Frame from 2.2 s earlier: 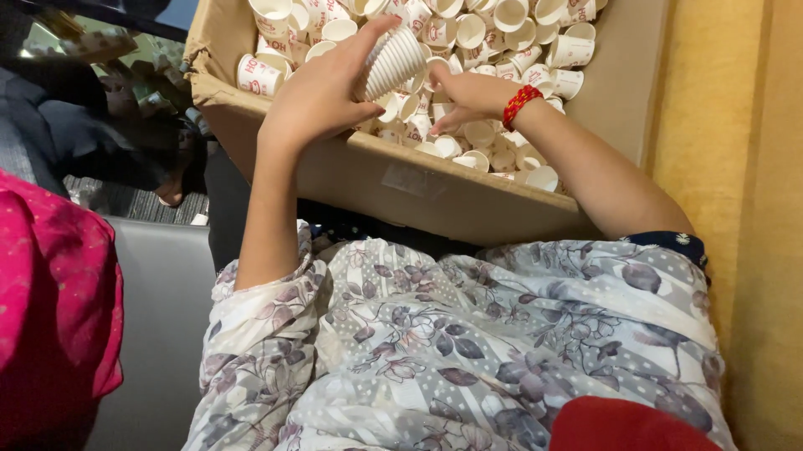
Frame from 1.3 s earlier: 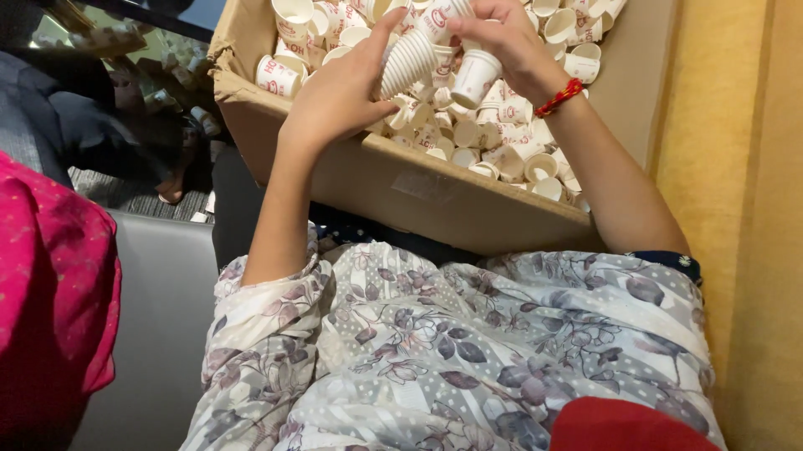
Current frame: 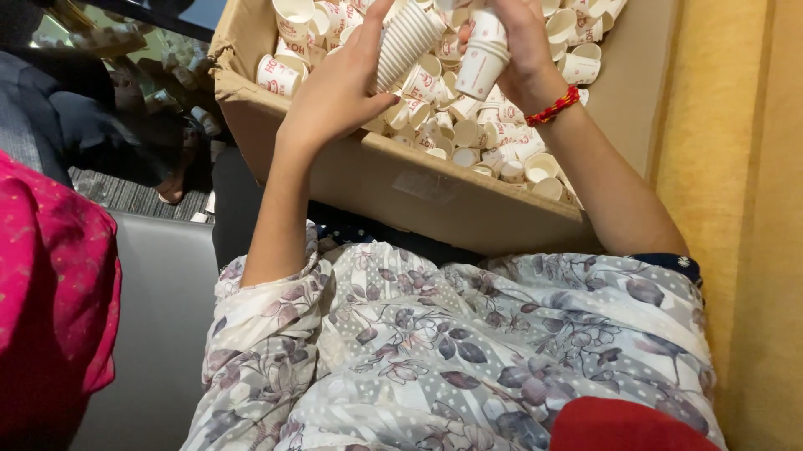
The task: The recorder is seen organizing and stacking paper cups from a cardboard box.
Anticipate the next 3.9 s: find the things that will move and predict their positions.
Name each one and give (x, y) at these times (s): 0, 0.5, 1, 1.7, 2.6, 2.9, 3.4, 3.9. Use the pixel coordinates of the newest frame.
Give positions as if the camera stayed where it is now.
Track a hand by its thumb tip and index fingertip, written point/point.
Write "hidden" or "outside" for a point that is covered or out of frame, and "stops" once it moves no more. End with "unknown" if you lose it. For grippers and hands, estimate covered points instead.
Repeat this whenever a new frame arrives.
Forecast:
tall stack of paper cups: (404, 45) (412, 41) (420, 54) (412, 35) (403, 31) (416, 31) (430, 22) outside
handful of paper cups: (483, 60) (489, 64) (472, 20) hidden hidden hidden hidden hidden
white paper cup with red print: hidden hidden hidden hidden hidden (446, 56) outside hidden
left hand: (393, 97)/outside (392, 100)/outside (387, 110)/(405, 3) (392, 98)/outside (403, 87)/outside (405, 90)/outside (399, 84)/outside (403, 56)/outside
right hand: outside (475, 0)/(463, 14) outside (474, 19)/outside (441, 93)/(440, 61) (450, 54)/(451, 64) outside (455, 2)/outside

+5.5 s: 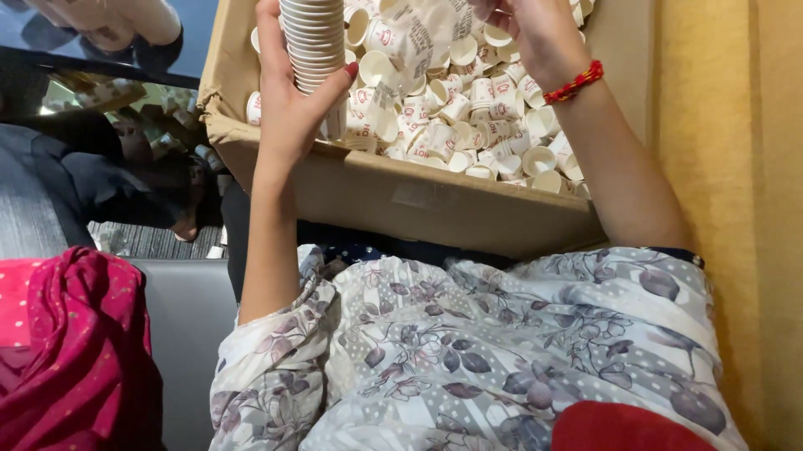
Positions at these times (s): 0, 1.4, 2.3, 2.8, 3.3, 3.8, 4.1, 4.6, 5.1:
tall stack of paper cups: (315, 50) (338, 56) (351, 55) (316, 19) (336, 21) (356, 24) (354, 24) (343, 21) (343, 23)
clear plastic sleeve: (420, 38) (424, 62) (408, 111) (383, 108) (354, 93) (359, 115) (356, 120) (351, 124) (359, 114)
left hand: (352, 69)/(301, 12) (361, 85)/(323, 9) (375, 98)/(343, 7) outside/(268, 2) unknown
right hand: outside outside/(415, 14) (438, 30)/(427, 37) (390, 64)/(398, 61) (405, 58)/(398, 57) (393, 76)/(396, 77) (392, 75)/(390, 80) (387, 85)/(387, 92) (388, 65)/(383, 64)

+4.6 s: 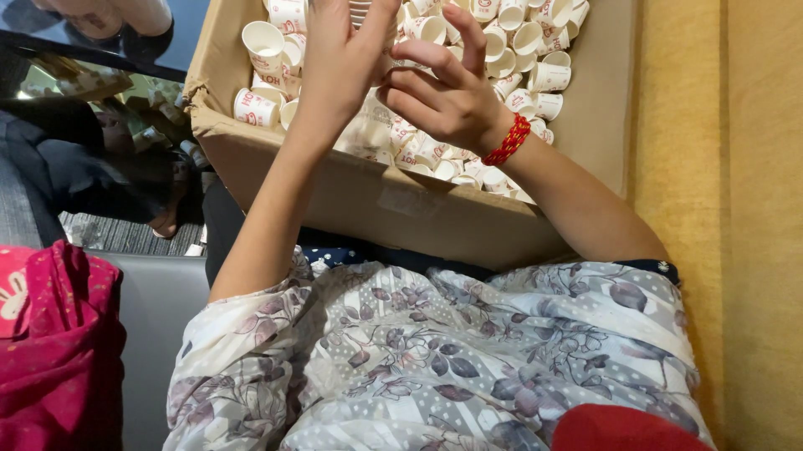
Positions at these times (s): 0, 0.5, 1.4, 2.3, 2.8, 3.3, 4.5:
tall stack of paper cups: (364, 18) (362, 20) (405, 24) (419, 27) (410, 31) (406, 46) (392, 57)
clear plastic sleeve: (371, 120) (379, 111) (429, 91) (431, 82) (422, 81) (421, 90) (411, 69)
left hand: outside (380, 9)/outside (399, 55)/outside (403, 58)/(393, 17) (396, 64)/(394, 40) (404, 80)/(394, 59) (396, 57)/(365, 12)
right hand: (402, 85)/(402, 92) (405, 65)/(400, 64) (436, 6)/outside (432, 17)/outside (432, 20)/(419, 13) (423, 41)/(414, 35) (388, 100)/(393, 16)

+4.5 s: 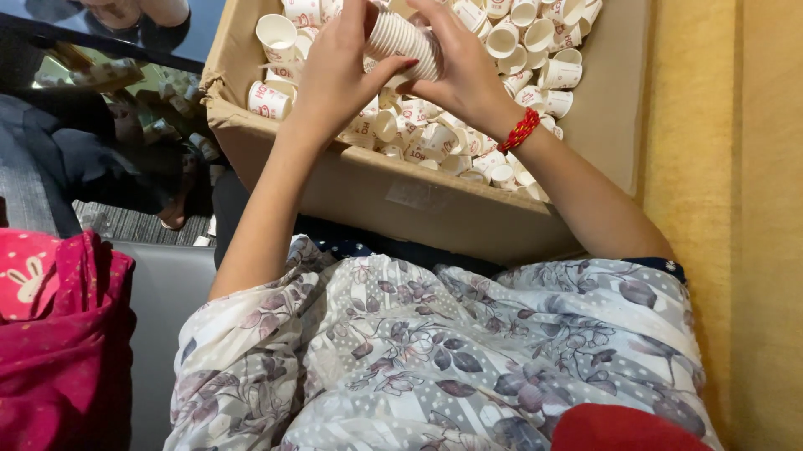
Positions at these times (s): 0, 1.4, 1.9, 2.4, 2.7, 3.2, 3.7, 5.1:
tall stack of paper cups: (401, 48) (407, 37) (430, 72) (429, 68) (417, 72) (412, 57) (400, 46) (397, 29)
clear plastic sleeve: (420, 60) (414, 33) (430, 72) (429, 65) (421, 67) (416, 55) (401, 44) (397, 29)
left hand: (405, 47)/(375, 1) (416, 73)/(381, 26) (424, 116)/(405, 1) (414, 104)/outside (402, 110)/(405, 30) (399, 99)/(402, 19) (396, 89)/outside (391, 51)/outside
right hand: (396, 92)/(403, 5) outside outside outside (460, 5)/(455, 3) outside (437, 12)/(414, 7) (442, 20)/(429, 25)

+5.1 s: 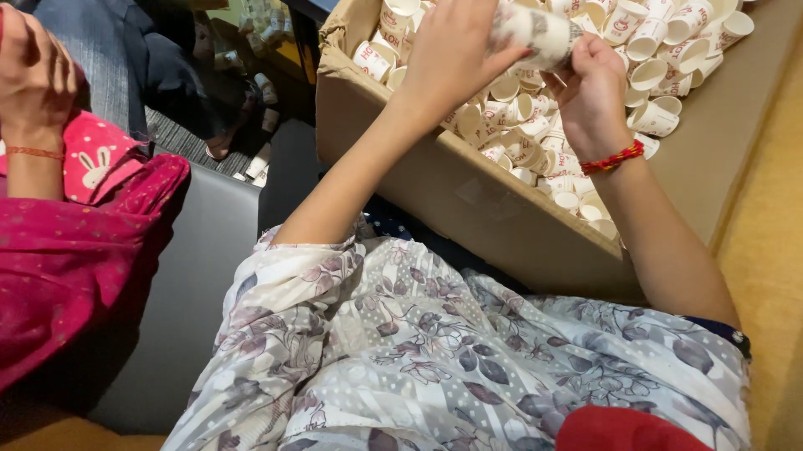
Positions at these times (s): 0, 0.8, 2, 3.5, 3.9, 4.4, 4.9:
tall stack of paper cups: (533, 35) (522, 17) outside outside stops
clear plastic sleeve: (533, 35) (522, 17) outside outside stops
left hand: (520, 56)/outside (541, 56)/(531, 4) outside outside outside (479, 96)/(493, 44) (472, 121)/(513, 71)
right hand: (578, 39)/(562, 40) (550, 62)/(542, 21) (476, 120)/(456, 79) (481, 112)/(481, 76) (484, 162)/(467, 120) (607, 88)/(629, 53) (668, 40)/outside

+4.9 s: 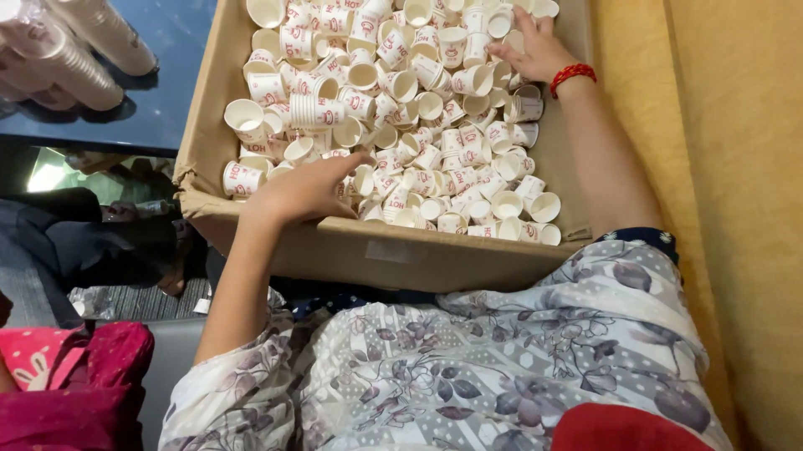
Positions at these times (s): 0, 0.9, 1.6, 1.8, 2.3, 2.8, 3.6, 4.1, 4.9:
small stack of nested paper cups: hidden (350, 169) (333, 152) (311, 144) (321, 146) (326, 139) (324, 137) (317, 138) (321, 152)
white paper cup with red print: hidden (378, 164) (356, 139) (348, 129) (366, 122) hidden hidden hidden hidden
pair of paper cups: hidden hidden hidden hidden hidden hidden (379, 192) (359, 128) (351, 172)
left hand: (350, 218)/(366, 160) (359, 206)/(349, 145) (344, 174)/(319, 111) (333, 162)/(313, 123) (332, 168)/(319, 128) (341, 169)/(327, 127) (342, 163)/(319, 120) (334, 161)/(312, 123) (326, 169)/(321, 116)
right hand: (493, 59)/(515, 12) (395, 194)/(380, 178) (349, 187)/(337, 165) (360, 143)/(342, 129) (373, 116)/(369, 98) (357, 110)/(356, 90) (388, 216)/(366, 199) (361, 130)/(349, 97) (353, 188)/(312, 133)

